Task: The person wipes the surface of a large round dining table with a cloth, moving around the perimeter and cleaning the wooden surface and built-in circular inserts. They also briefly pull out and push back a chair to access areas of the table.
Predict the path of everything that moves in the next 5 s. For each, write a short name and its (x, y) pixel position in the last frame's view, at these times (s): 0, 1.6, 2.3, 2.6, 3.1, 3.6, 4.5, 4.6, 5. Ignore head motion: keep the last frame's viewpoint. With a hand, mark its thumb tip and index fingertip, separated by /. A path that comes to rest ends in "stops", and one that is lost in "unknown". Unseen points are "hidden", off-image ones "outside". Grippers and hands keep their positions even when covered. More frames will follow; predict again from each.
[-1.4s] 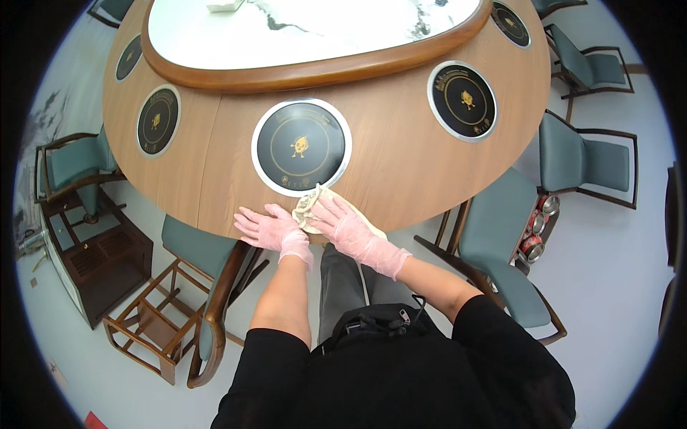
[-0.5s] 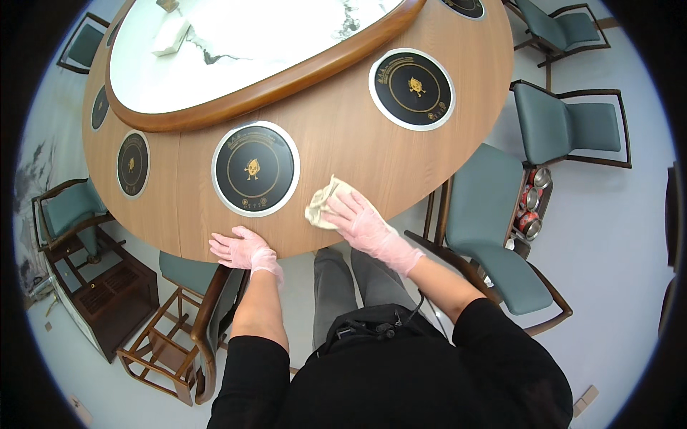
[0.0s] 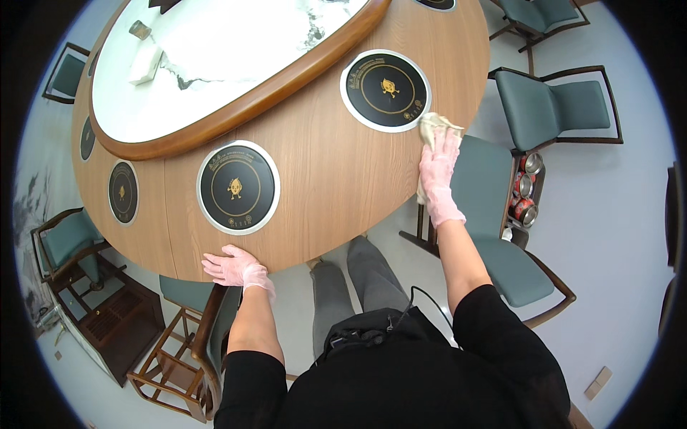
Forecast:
cream cleaning cloth: (438, 137) (437, 167) (290, 233) (308, 221) (422, 159) (325, 209) (226, 302) (224, 300) (222, 354)
green padded wooden armchair: (204, 316) (204, 316) (204, 316) (204, 316) (204, 316) (204, 316) (197, 329) (198, 330) (220, 374)
left hand: (222, 248)/(204, 254) (229, 242)/(209, 250) (284, 341)/(283, 329) (252, 365)/(254, 354) (268, 377)/(271, 368) (249, 392)/(251, 380) (219, 364)/(218, 356) (223, 364)/(220, 356) (254, 384)/(258, 390)
right hand: (428, 147)/(440, 129) (453, 147)/(456, 142) (301, 261)/(311, 249) (331, 242)/(334, 237) (449, 145)/(426, 141) (340, 226)/(339, 220) (213, 301)/(228, 300) (213, 300)/(223, 295) (205, 347)/(214, 349)

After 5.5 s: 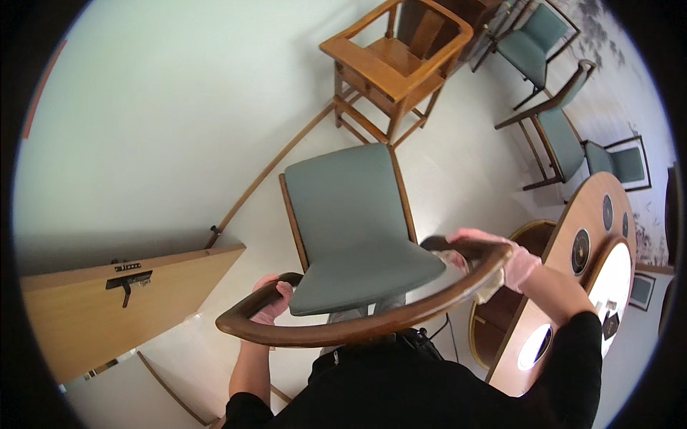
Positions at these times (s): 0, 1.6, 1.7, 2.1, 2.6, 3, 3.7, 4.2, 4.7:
cream cleaning cloth: (481, 279) (497, 389) (497, 394) (491, 358) (486, 369) (500, 333) (487, 359) (498, 320) (486, 370)
green padded wooden armchair: (354, 241) (472, 298) (472, 298) (472, 298) hidden hidden hidden hidden hidden
left hand: (275, 275)/(281, 280) (343, 247)/(339, 256) (349, 247)/(344, 255) (424, 219)/(408, 219) (515, 222)/(504, 216) (534, 252)/(546, 248) (518, 273)/(537, 258) (519, 271)/(537, 256) unknown
right hand: (457, 243)/(452, 242) (493, 382)/(497, 380) (491, 391)/(497, 390) (486, 350)/(496, 355) (487, 353)/(494, 362) (505, 312)/(510, 325) (489, 338)/(494, 355) (496, 306)/(505, 315) (490, 355)/(493, 368)

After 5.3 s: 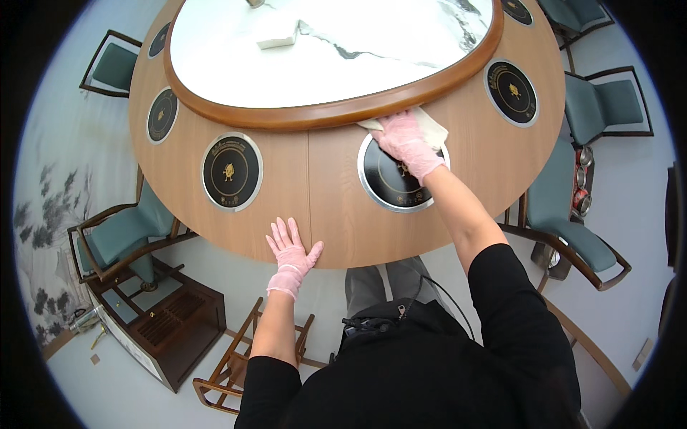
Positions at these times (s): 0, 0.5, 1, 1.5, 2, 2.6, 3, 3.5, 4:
cream cleaning cloth: (413, 125) (344, 185) (435, 218) (426, 163) (436, 195) (403, 173) (441, 181) (399, 170) (442, 169)
left hand: (321, 246)/(287, 219) (324, 243)/(291, 217) (320, 232)/(291, 212) unknown
right hand: (369, 134)/(373, 109) (329, 215)/(316, 188) (414, 241)/(407, 213) (396, 175)/(405, 144) (417, 217)/(409, 187) (385, 197)/(379, 165) (420, 200)/(420, 169) (377, 193)/(375, 160) (416, 182)/(424, 152)

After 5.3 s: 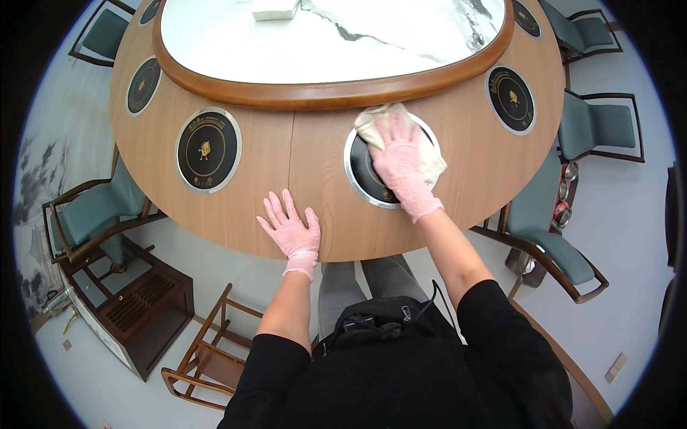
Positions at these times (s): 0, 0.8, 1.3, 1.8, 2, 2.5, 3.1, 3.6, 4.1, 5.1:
cream cleaning cloth: (400, 142) (441, 178) (364, 158) (430, 209) (447, 180) (405, 136) (382, 190) (430, 174) (396, 134) (449, 161)
right hand: (369, 150)/(378, 120) (418, 190)/(424, 161) (343, 183)/(336, 151) (416, 237)/(406, 207) (426, 197)/(429, 167) (371, 138)/(377, 106) (360, 218)/(348, 187) (407, 192)/(409, 160) (353, 134)/(362, 106) (421, 168)/(431, 141)

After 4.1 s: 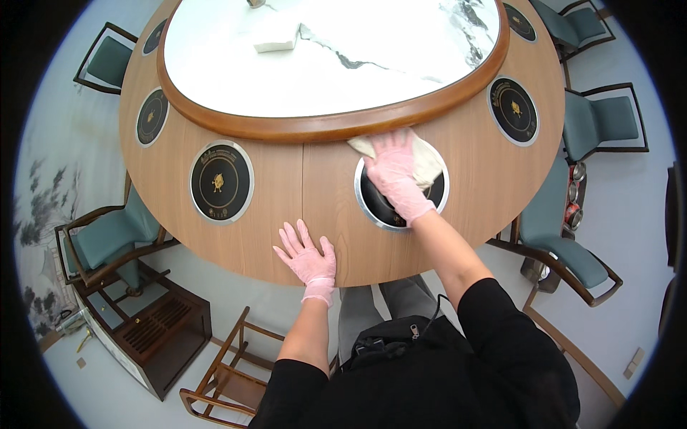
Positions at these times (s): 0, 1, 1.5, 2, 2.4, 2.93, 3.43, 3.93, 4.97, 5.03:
cream cleaning cloth: (404, 157) (457, 180) (378, 157) (359, 257) (381, 214) (343, 270) (467, 218) (383, 244) (431, 186) (423, 181)
left hand: (323, 239)/(297, 221) (315, 241)/(290, 223) (319, 239)/(294, 222) (284, 239)/(265, 218) (292, 241)/(272, 216) (283, 243)/(268, 216) unknown
right hand: (362, 160)/(369, 131) (430, 189)/(438, 161) (346, 171)/(344, 142) (352, 285)/(329, 262) (356, 228)/(356, 197) (325, 293)/(315, 264) (450, 232)/(464, 209) (352, 257)/(372, 231) (414, 179)/(436, 162) (397, 171)/(416, 152)

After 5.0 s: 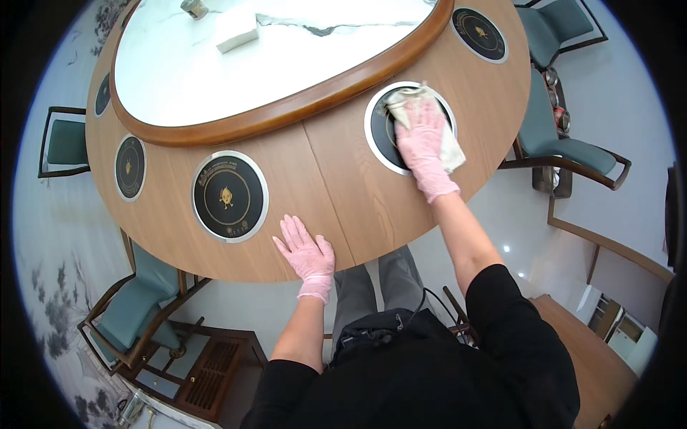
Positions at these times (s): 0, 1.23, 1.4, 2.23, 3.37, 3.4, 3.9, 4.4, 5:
cream cleaning cloth: (425, 124) (335, 173) (374, 206) (369, 235) (352, 231) (350, 224) (333, 190) (362, 170) (430, 195)
right hand: (397, 124)/(408, 99) (322, 201)/(306, 172) (361, 233)/(341, 208) (349, 258)/(337, 231) (337, 256)/(334, 228) (331, 244)/(329, 215) (317, 213)/(309, 181) (343, 182)/(343, 150) (409, 215)/(427, 190)

